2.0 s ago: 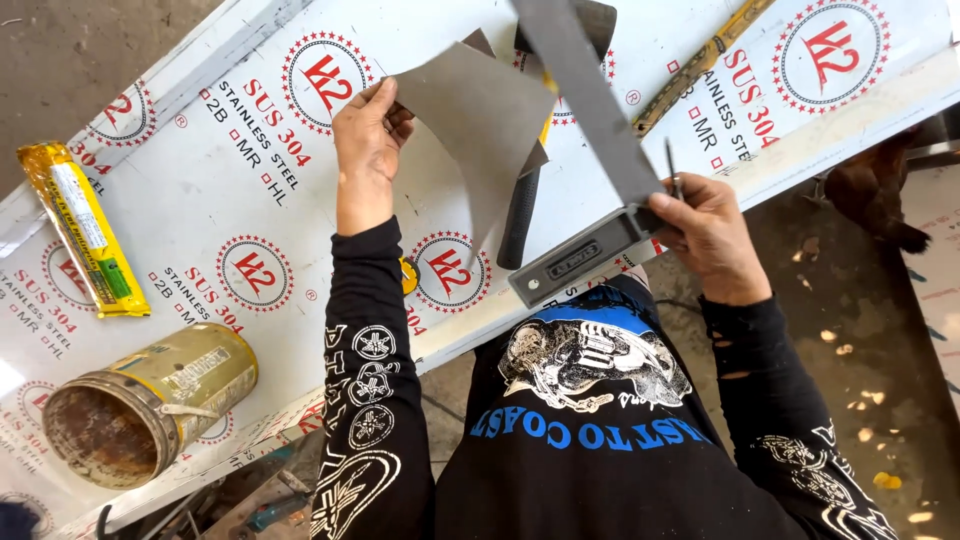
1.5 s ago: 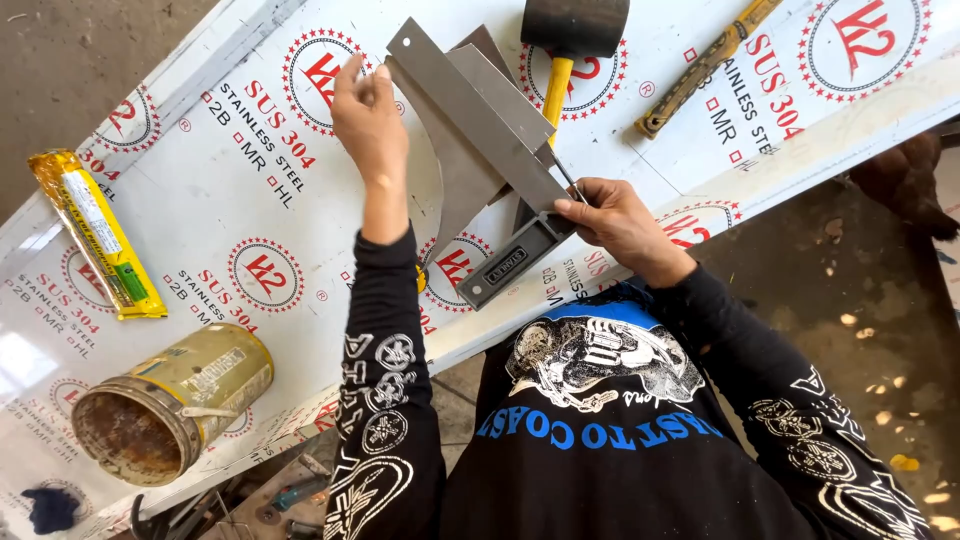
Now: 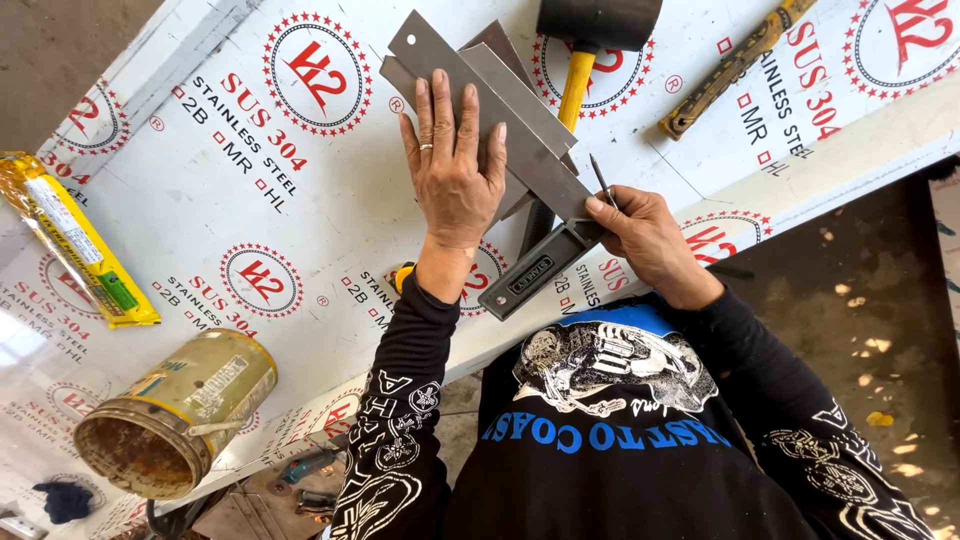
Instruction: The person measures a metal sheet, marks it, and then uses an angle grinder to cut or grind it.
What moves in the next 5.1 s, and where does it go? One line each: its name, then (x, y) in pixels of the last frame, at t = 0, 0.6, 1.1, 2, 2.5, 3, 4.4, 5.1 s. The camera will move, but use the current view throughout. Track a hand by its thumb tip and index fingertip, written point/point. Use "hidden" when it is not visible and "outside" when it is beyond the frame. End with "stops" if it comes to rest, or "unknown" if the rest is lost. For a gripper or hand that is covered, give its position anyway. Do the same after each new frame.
steel try square with black handle: (525, 154) (527, 153) (529, 152) (527, 157) (526, 156) (525, 147) (526, 153) (501, 166)
thin metal scriber: (603, 183) (604, 180) (605, 181) (606, 182) (607, 181) (618, 178) (646, 159) (568, 190)
left hand: (501, 126)/(470, 83) (499, 127)/(468, 84) (501, 126)/(469, 86) (501, 127)/(470, 85) (499, 125)/(469, 84) (549, 162)/(468, 85) (552, 167)/(468, 87) (530, 182)/(447, 111)
right hand: (590, 201)/(581, 218) (591, 198)/(581, 214) (592, 198)/(586, 213) (593, 199)/(585, 213) (593, 199)/(585, 214) (599, 201)/(590, 212) (631, 184)/(639, 170) (559, 211)/(545, 223)

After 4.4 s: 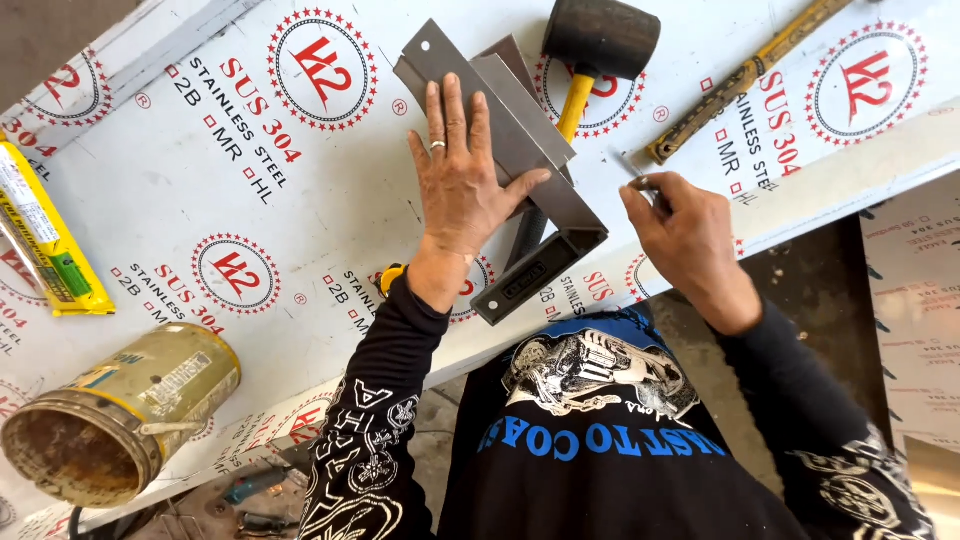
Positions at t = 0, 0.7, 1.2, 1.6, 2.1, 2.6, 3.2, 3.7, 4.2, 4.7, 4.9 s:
steel try square with black handle: (525, 162) (499, 174) stops
thin metal scriber: (638, 175) (560, 203) (559, 206) (565, 205) (565, 204) (566, 203) (571, 205) (578, 196) (509, 135) (516, 153) (549, 190)
left hand: (548, 177)/(475, 95) (527, 190)/(454, 115) stops
right hand: (622, 198)/(629, 186) (550, 222)/(535, 233) (550, 225)/(537, 234) (556, 222)/(542, 235) (556, 219)/(541, 230) (556, 221)/(545, 235) (557, 220)/(547, 234) (564, 217)/(553, 235) (536, 159)/(515, 128) (551, 175)/(524, 143) (587, 209)/(561, 188)

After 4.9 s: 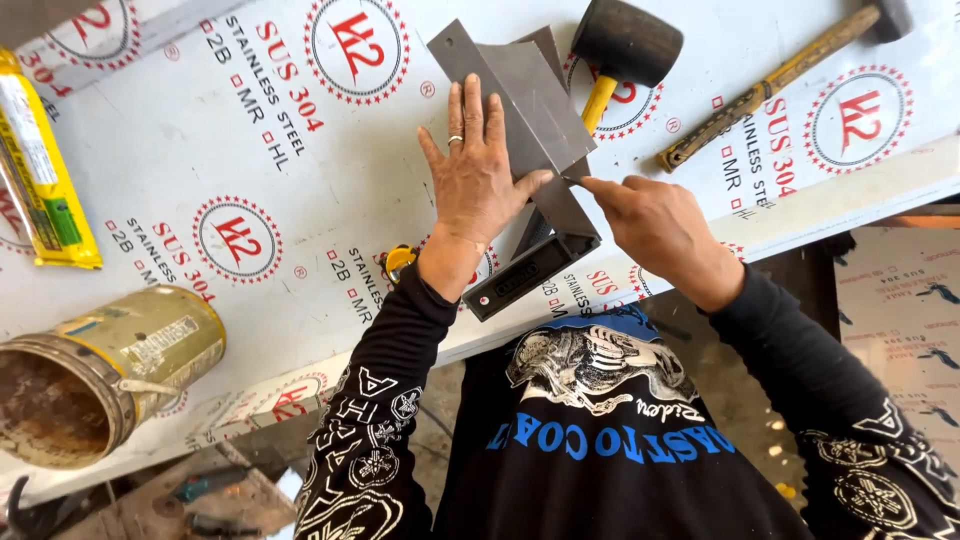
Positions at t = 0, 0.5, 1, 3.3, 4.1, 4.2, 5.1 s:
curved grey metal sheet piece: (534, 108) (534, 108) (505, 116) outside outside outside outside
steel try square with black handle: (528, 154) (540, 170) (720, 92) (388, 369) hidden hidden hidden
thin metal scriber: (574, 180) (613, 205) (772, 121) hidden hidden hidden hidden
left hand: (549, 178)/(490, 96) (543, 188)/(471, 115) (528, 214)/(466, 195) outside outside outside outside
right hand: (609, 202)/(585, 180) (587, 235)/(590, 234) (736, 139)/(745, 146) (380, 366)/(376, 358) (252, 502)/(257, 493) (251, 504)/(254, 496) outside

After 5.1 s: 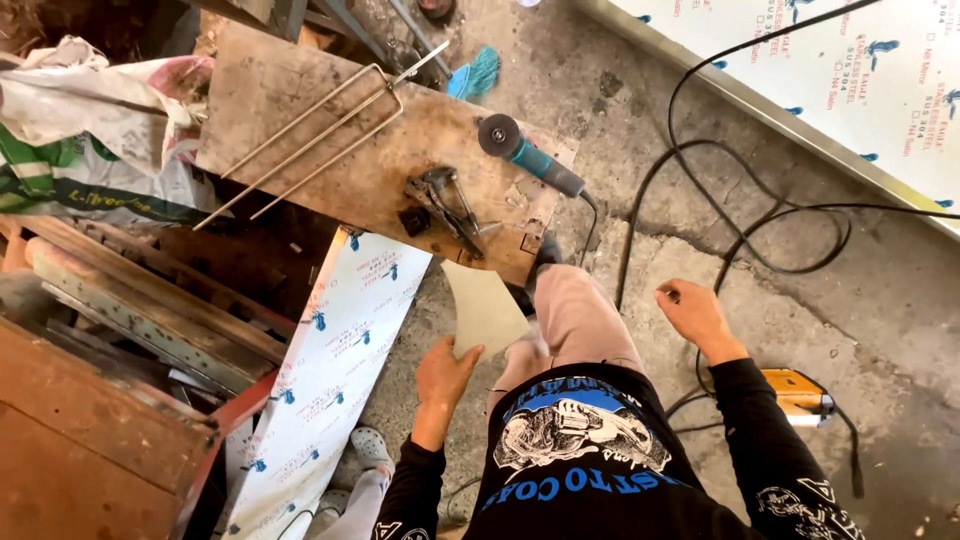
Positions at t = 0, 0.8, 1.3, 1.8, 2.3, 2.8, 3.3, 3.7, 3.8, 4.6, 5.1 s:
curved grey metal sheet piece: (483, 307) (456, 247) (452, 239) (531, 177) (545, 165) (545, 165) (545, 165) (545, 165) (545, 165) (545, 165) (530, 184)
teal angle grinder: (533, 159) (533, 159) (543, 153) (619, 226) (637, 239) (620, 221) (627, 201) (642, 196) (647, 190) (631, 239) (665, 261)
left hand: (480, 348)/(453, 340) (447, 271)/(424, 268) (445, 259)/(423, 259) (519, 194)/(503, 192) (549, 188)/(538, 183) (461, 131)/(443, 165) (538, 222)/(527, 216) (623, 284)/(614, 256) (632, 289)/(631, 269) (633, 290)/(616, 314) (567, 237)/(552, 227)
right hand: (656, 292)/(661, 289) (564, 189)/(578, 157) (552, 182)/(563, 154) (602, 252)/(619, 252) (615, 263)/(629, 263) (600, 244)/(618, 241) (605, 225)/(621, 222) (624, 207)/(630, 199) (664, 192)/(629, 193) (682, 237)/(645, 250) (677, 265)/(664, 272)

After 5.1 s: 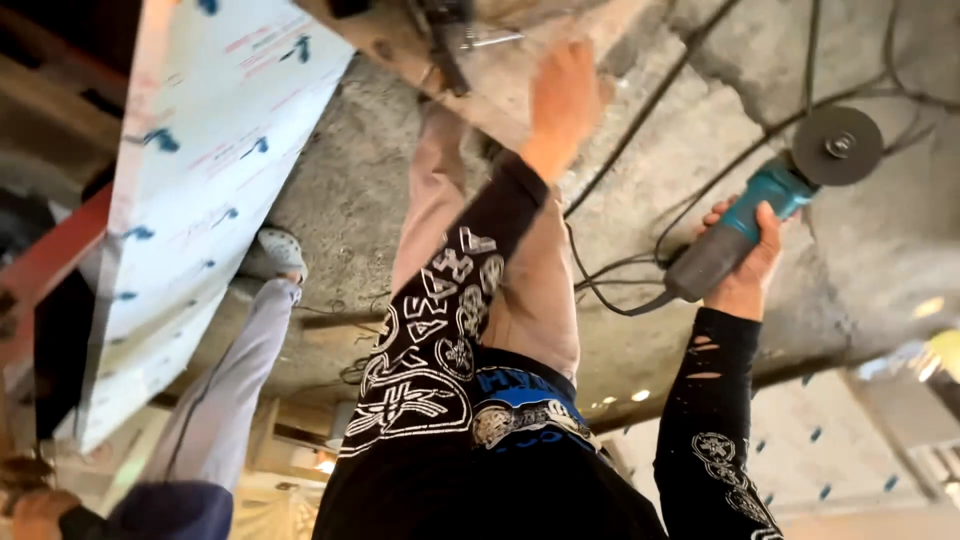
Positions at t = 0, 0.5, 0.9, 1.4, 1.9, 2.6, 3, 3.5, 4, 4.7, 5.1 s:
curved grey metal sheet piece: outside (548, 22) (504, 91) outside outside outside outside outside outside outside outside
teal angle grinder: (762, 207) (736, 239) (751, 277) (547, 349) (231, 367) (157, 405) (104, 426) outside (59, 422) (54, 361) (48, 352)
left hand: (612, 86)/(593, 57) outside (514, 172)/(472, 125) (13, 354)/(28, 349) outside outside outside outside unknown
right hand: (769, 208)/(737, 202) (737, 243)/(713, 240) (746, 272)/(723, 269) (529, 346)/(538, 335) (222, 378)/(239, 356) (149, 413)/(165, 393) (99, 434)/(113, 414) outside (38, 424)/(51, 399) (19, 360)/(44, 326) (14, 354)/(42, 321)

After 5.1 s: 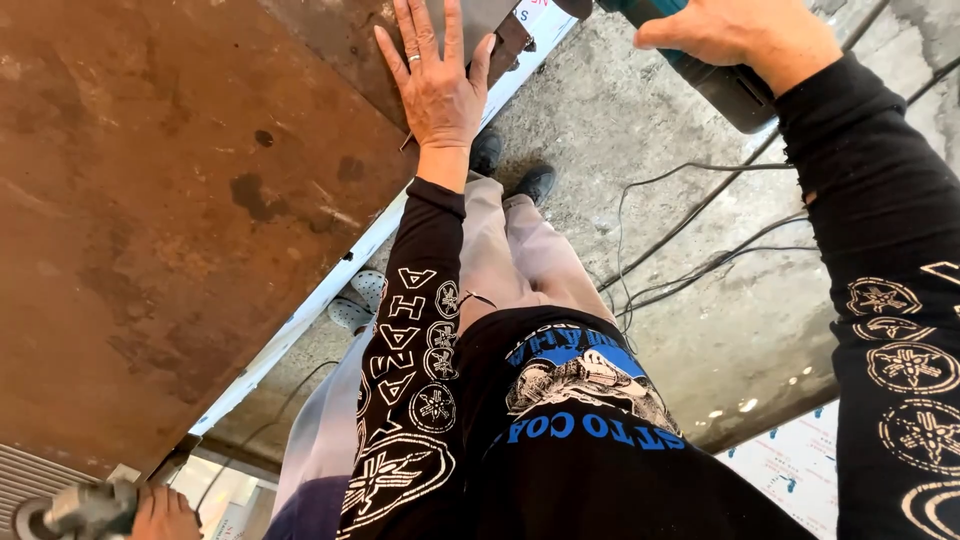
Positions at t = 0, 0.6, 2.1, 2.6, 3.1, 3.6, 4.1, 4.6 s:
curved grey metal sheet piece: (480, 18) (476, 16) (472, 6) outside stops
teal angle grinder: (682, 37) (681, 35) (671, 19) (665, 6) outside outside outside outside
right hand: (638, 41)/(668, 8) (637, 41)/outside (617, 4)/outside outside outside outside outside outside

